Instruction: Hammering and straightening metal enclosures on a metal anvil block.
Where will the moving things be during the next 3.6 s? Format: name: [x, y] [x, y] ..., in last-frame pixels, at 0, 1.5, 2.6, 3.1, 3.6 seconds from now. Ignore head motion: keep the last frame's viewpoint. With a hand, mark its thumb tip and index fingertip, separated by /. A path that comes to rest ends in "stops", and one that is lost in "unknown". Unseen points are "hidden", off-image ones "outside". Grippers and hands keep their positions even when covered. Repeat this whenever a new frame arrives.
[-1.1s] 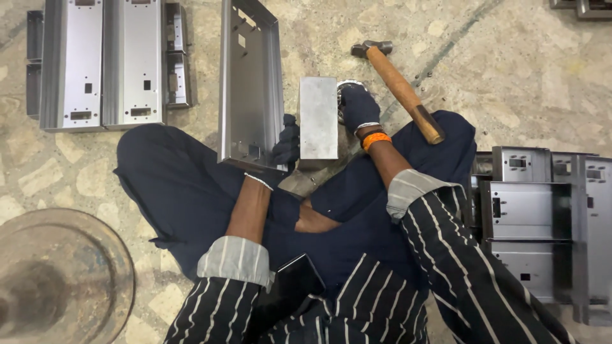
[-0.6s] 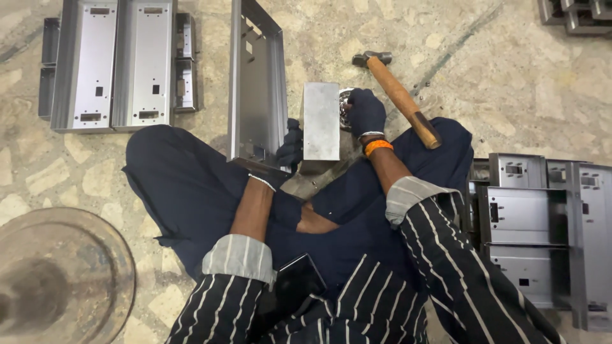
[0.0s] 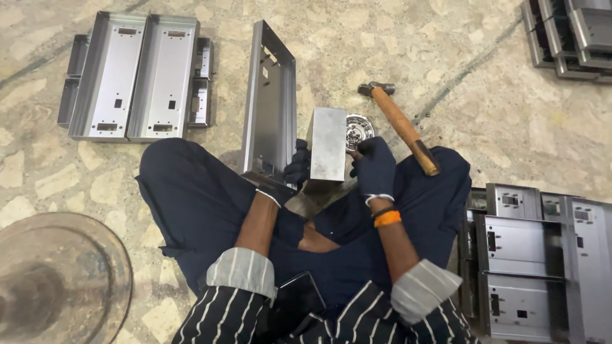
gray sheet-metal enclosure: [271, 105] [272, 104] [272, 102] [302, 108] [313, 109]
left hand: [278, 142]/[297, 145] [279, 134]/[300, 138] [280, 133]/[299, 133] [278, 114]/[305, 131] [291, 114]/[298, 117]
right hand: [352, 154]/[359, 151] [351, 167]/[349, 158] [343, 167]/[348, 142] [362, 161]/[357, 150] [338, 183]/[326, 164]

